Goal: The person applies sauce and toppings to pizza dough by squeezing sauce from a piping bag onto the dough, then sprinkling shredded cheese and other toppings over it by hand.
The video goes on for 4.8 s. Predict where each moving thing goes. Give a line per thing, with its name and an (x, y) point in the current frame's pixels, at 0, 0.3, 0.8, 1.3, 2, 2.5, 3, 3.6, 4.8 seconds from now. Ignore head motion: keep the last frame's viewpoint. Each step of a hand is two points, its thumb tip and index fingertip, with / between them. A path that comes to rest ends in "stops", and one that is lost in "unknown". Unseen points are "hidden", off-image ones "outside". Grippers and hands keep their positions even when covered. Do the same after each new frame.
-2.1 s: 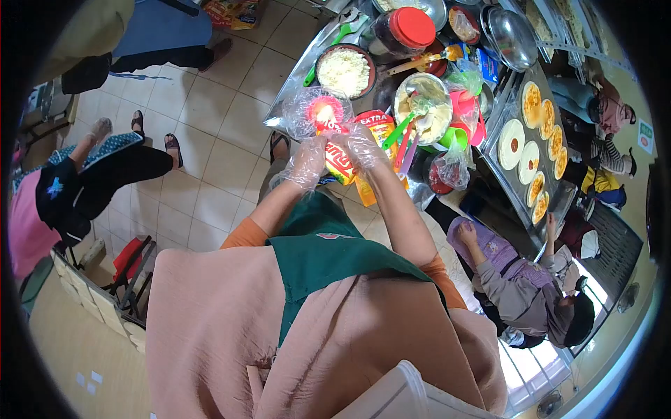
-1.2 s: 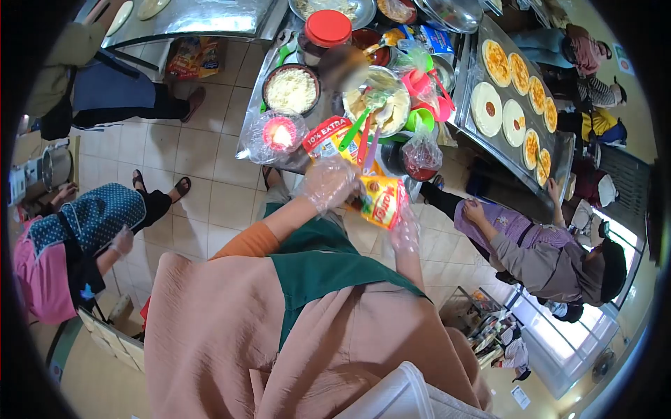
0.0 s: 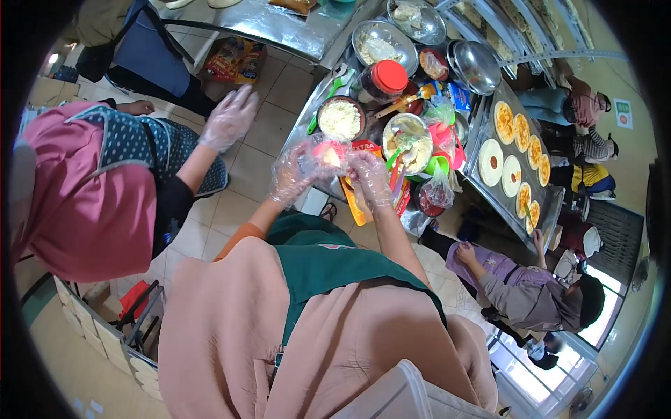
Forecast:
pink plastic cup: (329, 155) (331, 155) (230, 305) (131, 339) (38, 279) hidden hidden hidden hidden
piping bag of white sauce: (328, 154) (330, 150) (230, 288) (129, 325) (31, 278) hidden hidden hidden hidden
left hand: (317, 177)/(301, 153) (346, 172)/(344, 149) (246, 292)/(232, 285) (137, 330)/(132, 323) (39, 270)/(35, 269) unknown
right hand: (352, 159)/(351, 159) (344, 168)/(350, 151) (251, 302)/(224, 278) (131, 340)/(122, 329) unknown

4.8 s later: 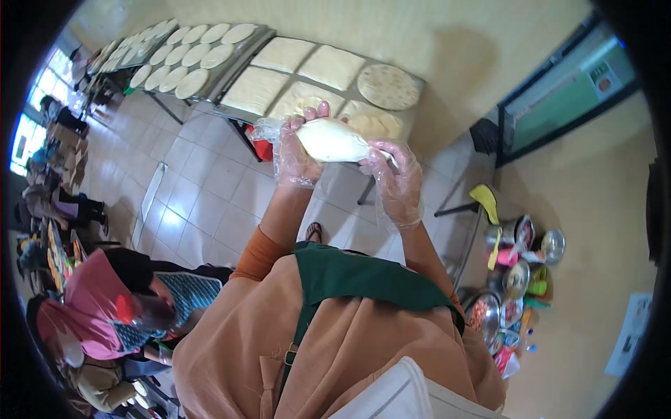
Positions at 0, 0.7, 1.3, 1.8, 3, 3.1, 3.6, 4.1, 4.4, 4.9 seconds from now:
piping bag of white sauce: (331, 140) (311, 27) (308, 4) outside outside outside outside outside outside outside
left hand: (294, 113)/(297, 128) (296, 23)/(309, 21) outside outside outside outside outside outside outside outside
right hand: (371, 158)/(373, 140) (316, 34)/(312, 29) (320, 18)/(315, 12) (291, 12)/(289, 7) (261, 2)/outside outside outside outside outside outside

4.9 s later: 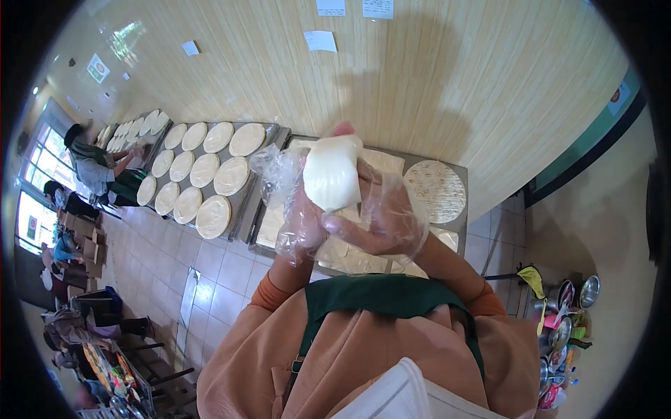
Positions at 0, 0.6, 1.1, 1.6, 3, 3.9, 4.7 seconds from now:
piping bag of white sauce: (332, 173) (311, 196) (318, 180) (330, 163) (323, 177) (296, 181) (329, 204)
left hand: (299, 157)/(341, 141) (301, 143)/(330, 140) (297, 136)/(333, 122) (308, 154)/(335, 131) (276, 153)/(319, 137) (282, 141)/(323, 115) (377, 214)/(360, 141)
right hand: (328, 241)/(324, 198) (323, 241)/(315, 210) (319, 237)/(315, 196) (327, 217)/(328, 178) (327, 216)/(333, 181) (314, 211)/(306, 190) (313, 259)/(332, 218)

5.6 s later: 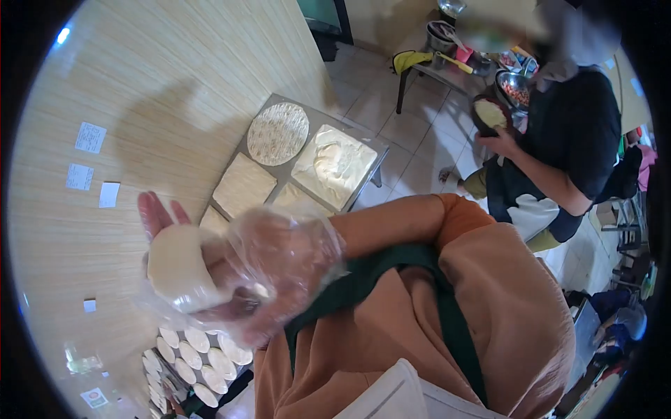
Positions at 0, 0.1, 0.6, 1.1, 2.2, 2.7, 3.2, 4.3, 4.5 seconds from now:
piping bag of white sauce: (183, 268) (194, 251) (397, 216) (418, 135) (188, 127) (262, 78) (303, 82) (245, 75) (239, 78)
left hand: (138, 272)/(122, 218) (150, 289)/(137, 226) (371, 261)/(335, 124) (389, 127)/(323, 36) (152, 139)/(167, 124) (268, 75)/(263, 72) (315, 32)/(310, 33) (318, 124)/(307, 123) (313, 123)/(298, 122)
right hand: (256, 329)/(214, 266) (283, 349)/(220, 274) (442, 304)/(434, 247) (470, 250)/(414, 175) (204, 129)/(202, 115) (287, 67)/(269, 62) (298, 66)/(300, 77) (216, 61)/(232, 65) (209, 62)/(226, 65)

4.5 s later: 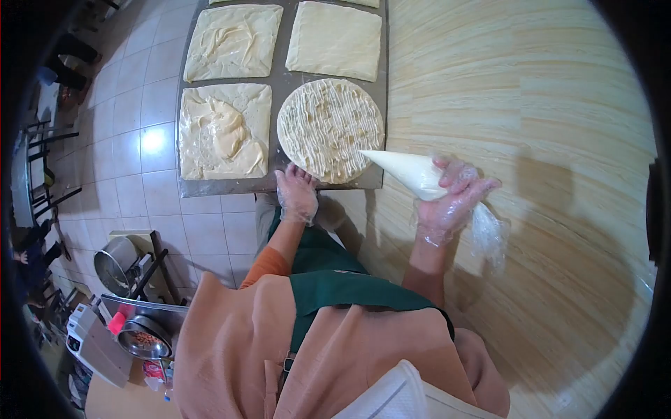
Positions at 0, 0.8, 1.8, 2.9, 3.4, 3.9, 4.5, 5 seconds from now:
piping bag of white sauce: (413, 173) (398, 163) (381, 153) (347, 119) (334, 168) (341, 157) (339, 174) (347, 182)
left hand: (278, 169)/(302, 160) (298, 144)/(313, 131) (297, 173)/(302, 169) (344, 104)/(357, 108) (334, 150)/(342, 151) (337, 143)/(348, 142) (337, 159)/(350, 157) (340, 162)/(359, 164)
right hand: (501, 186)/(460, 193) (484, 167)/(447, 178) (456, 163)/(414, 171) (364, 87)/(348, 105) (344, 133)/(338, 138) (349, 125)/(347, 127) (356, 132)/(345, 142) (366, 141)/(354, 157)

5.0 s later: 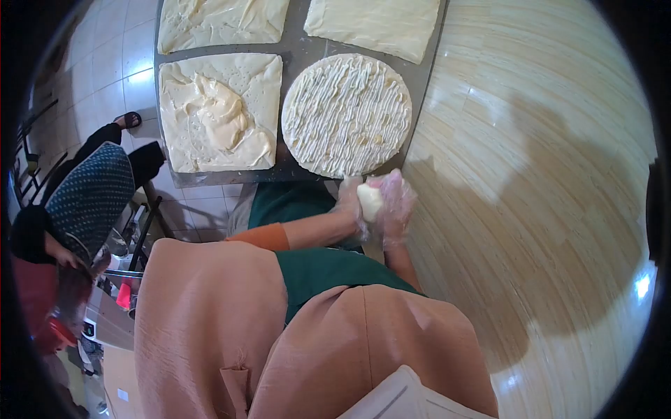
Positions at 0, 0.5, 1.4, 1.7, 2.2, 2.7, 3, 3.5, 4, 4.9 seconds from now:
piping bag of white sauce: (369, 200) (377, 198) (390, 191) (426, 135) (417, 152) (434, 145) (404, 190) (405, 194) (407, 191) (423, 164)
left hand: (363, 165)/(384, 169) (374, 168)/(394, 172) (391, 161)/(410, 164) (417, 127)/(436, 134) (406, 133)/(424, 142) (418, 112)/(433, 125) (394, 154)/(406, 161) (396, 160)/(406, 166) (398, 158)/(407, 164) (412, 143)/(421, 153)
right hand: (403, 170)/(383, 177) (407, 171)/(404, 159) (424, 167)/(408, 166) (445, 137)/(442, 127) (434, 154)/(435, 143) (465, 137)/(451, 138) (436, 168)/(429, 165) (439, 166)/(426, 175) (443, 168)/(425, 177) (454, 153)/(435, 165)

